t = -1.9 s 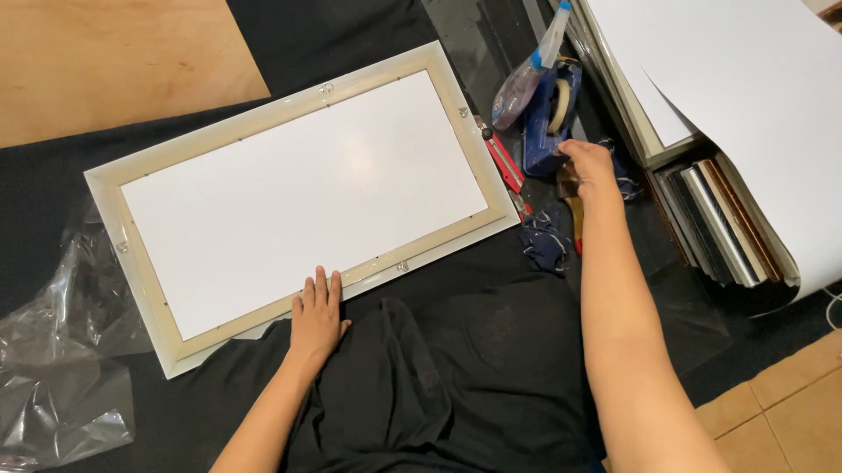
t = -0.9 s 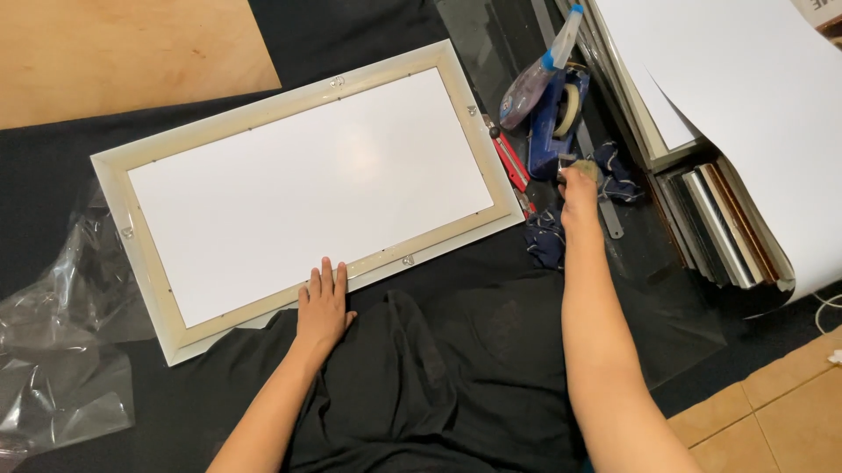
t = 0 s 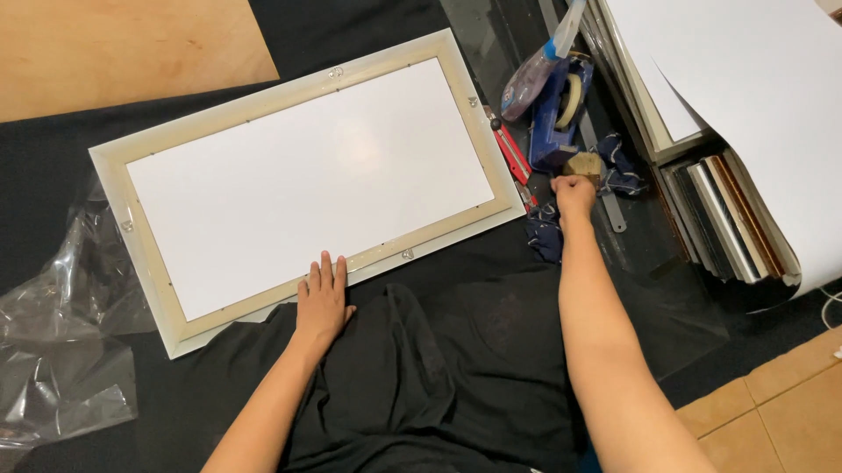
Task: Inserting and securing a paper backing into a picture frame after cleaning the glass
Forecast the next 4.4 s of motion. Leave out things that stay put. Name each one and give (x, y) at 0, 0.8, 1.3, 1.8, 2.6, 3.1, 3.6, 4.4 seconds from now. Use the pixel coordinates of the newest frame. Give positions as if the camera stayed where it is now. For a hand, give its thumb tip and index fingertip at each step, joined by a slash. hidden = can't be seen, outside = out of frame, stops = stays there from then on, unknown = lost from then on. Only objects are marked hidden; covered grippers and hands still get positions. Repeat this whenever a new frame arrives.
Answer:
strip of clear tape: (559, 171) (463, 189) (460, 193) (462, 186) (520, 147) (498, 148) (475, 165) (479, 168)
left hand: (351, 309)/(340, 258) (463, 189)/(461, 176) (450, 198)/(456, 182) (448, 193)/(452, 171) (499, 197)/(476, 169) (507, 187)/(487, 159) (489, 186)/(485, 172) (488, 184)/(482, 169)
right hand: (562, 176)/(558, 179) (484, 205)/(468, 202) (482, 195)/(469, 192) (467, 178)/(466, 181) (520, 144)/(518, 142) (502, 146)/(503, 145) (481, 161)/(479, 162) (481, 159)/(482, 163)

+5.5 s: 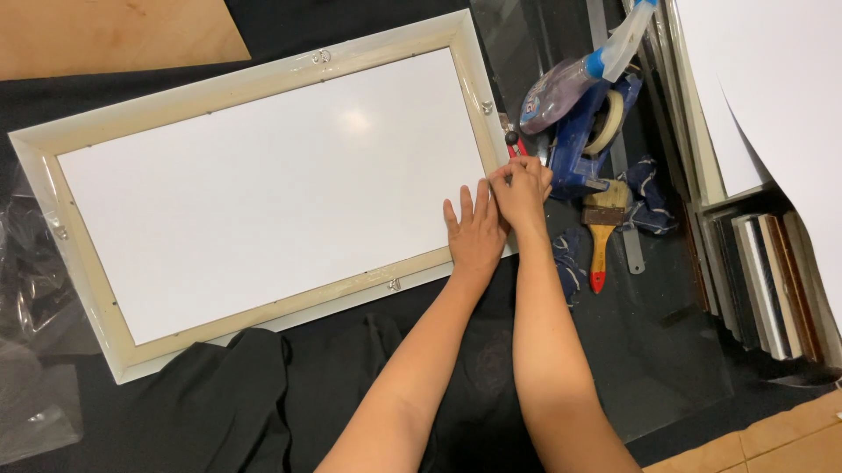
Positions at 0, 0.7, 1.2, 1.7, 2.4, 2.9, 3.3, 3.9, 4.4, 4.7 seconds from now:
left hand: (498, 215)/(495, 189) (490, 219)/(485, 197) (479, 194)/(488, 185) (478, 187)/(484, 163) (485, 199)/(480, 154) (485, 198)/(480, 153) (485, 197)/(481, 158) (485, 198)/(485, 167) (486, 197)/(490, 175) (485, 196)/(488, 173)
right hand: (492, 178)/(496, 180) (496, 177)/(498, 181) (498, 176)/(494, 179) (501, 182)/(490, 180) (498, 184)/(490, 176) (497, 188)/(503, 182) (495, 203)/(504, 190) (511, 190)/(512, 189) (517, 185)/(514, 180) (515, 188)/(514, 182)

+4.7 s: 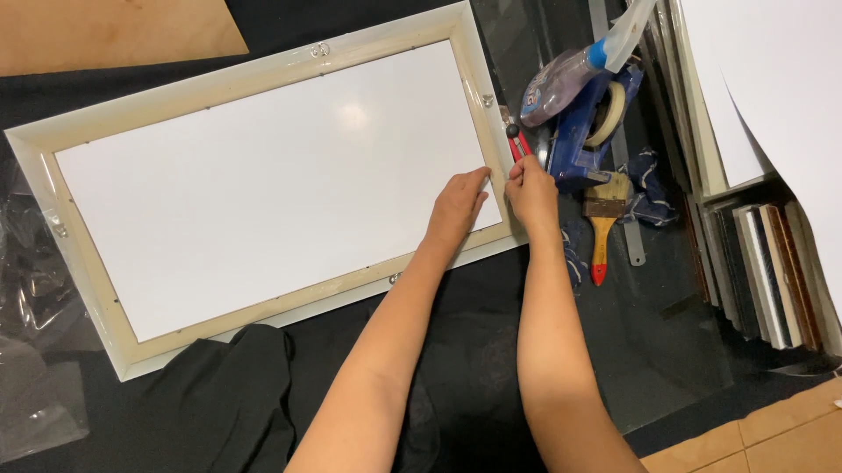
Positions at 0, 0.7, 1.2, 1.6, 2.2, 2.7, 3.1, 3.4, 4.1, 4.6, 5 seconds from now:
left hand: (485, 194)/(488, 170) (485, 192)/(500, 173) (484, 194)/(498, 172) (490, 201)/(497, 183) (483, 227)/(496, 198) (498, 300)/(523, 270) (466, 292)/(484, 259) (453, 285)/(467, 250) (429, 185)/(434, 150) (432, 175)/(435, 125) (433, 175)/(435, 126)
right hand: (515, 185)/(514, 179) (515, 184)/(513, 180) (514, 185)/(512, 180) (521, 180)/(519, 175) (611, 169)/(594, 172) (593, 195)/(592, 199) (587, 204)/(586, 211) stops

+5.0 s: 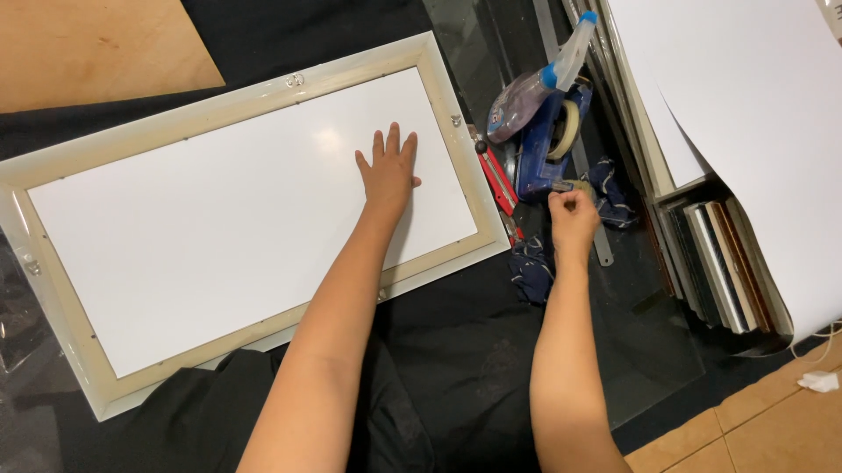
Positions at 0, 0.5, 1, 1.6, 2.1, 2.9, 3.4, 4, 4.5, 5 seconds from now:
strip of clear tape: (559, 188) (515, 218) (434, 124) (441, 116) (436, 116) (434, 113) (444, 112) (457, 111) (445, 117) (446, 113)
left hand: (413, 182)/(411, 137) (406, 168)/(411, 129) (408, 159)/(416, 121) (406, 156)/(428, 118) (409, 166)/(438, 125) (416, 164)/(431, 129) (413, 162)/(423, 126) (411, 168)/(441, 119) (407, 165)/(437, 117) (404, 155)/(426, 111)
right hand: (555, 197)/(556, 203) (523, 217)/(522, 220) (439, 116)/(437, 122) (446, 115)/(450, 104) (431, 104)/(436, 108) (442, 112)/(438, 102) (441, 99)/(446, 94) (461, 104)/(470, 107) (453, 113)/(457, 118) (455, 112)/(461, 116)

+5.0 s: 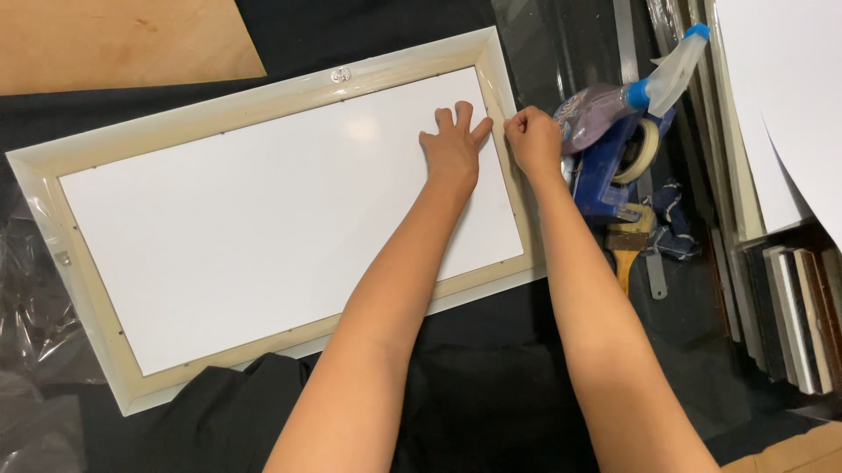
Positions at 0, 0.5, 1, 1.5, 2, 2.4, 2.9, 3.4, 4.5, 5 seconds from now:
clear plastic sheet: (38, 360) (38, 360) (38, 360) (38, 360) (38, 360) (38, 360) (38, 360) (38, 360) (38, 360) outside
left hand: (449, 170)/(478, 124) (446, 172)/(483, 123) (448, 170)/(488, 117) (447, 174)/(489, 114) (443, 168)/(484, 116) (459, 173)/(484, 144) (487, 220)/(504, 210) (484, 161)/(489, 140) (166, 362)/(146, 339) outside
right hand: (510, 126)/(515, 132) (511, 126)/(516, 132) (509, 124)/(515, 130) (525, 137)/(527, 141) (521, 262)/(514, 257) (530, 231)/(523, 227) (528, 228)/(522, 223) (521, 226)/(514, 222) (539, 256)/(550, 246) (521, 278)/(521, 282)

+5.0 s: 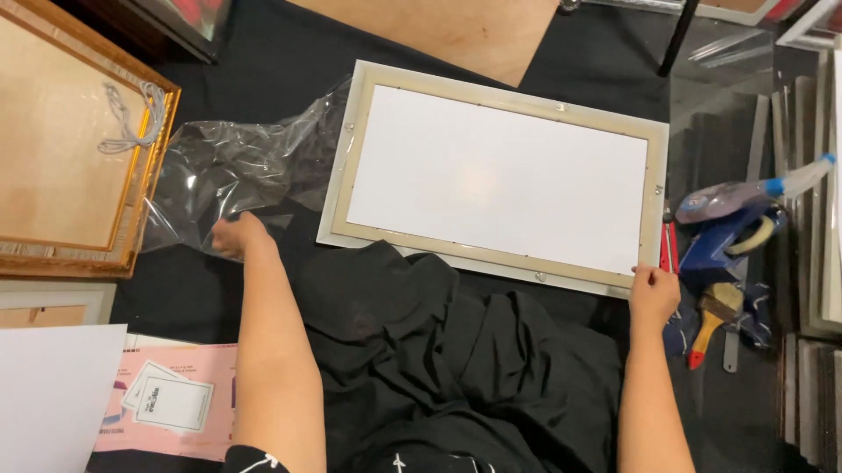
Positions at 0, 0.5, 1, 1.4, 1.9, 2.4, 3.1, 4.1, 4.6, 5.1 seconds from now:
clear plastic sheet: (237, 177) (234, 186) (260, 172) (397, 137) (523, 186) (494, 193) (498, 189) (490, 188) (494, 189) (500, 191)
left hand: (242, 216)/(225, 220) (216, 175)/(196, 203) (222, 203)/(232, 209) (501, 189)/(503, 196) (432, 191)/(447, 191) (439, 232)/(429, 211) (444, 233)/(433, 214) (410, 173)/(406, 171) (385, 133)/(380, 111) (400, 137)/(384, 109)
right hand: (641, 262)/(637, 269) (591, 260)/(587, 267) (595, 258)/(589, 266) (544, 183)/(495, 200) (670, 182)/(664, 183) (628, 222)/(626, 224) (580, 209)/(595, 198) (599, 159)/(631, 151) (616, 160)/(656, 158) (618, 164)/(659, 158)

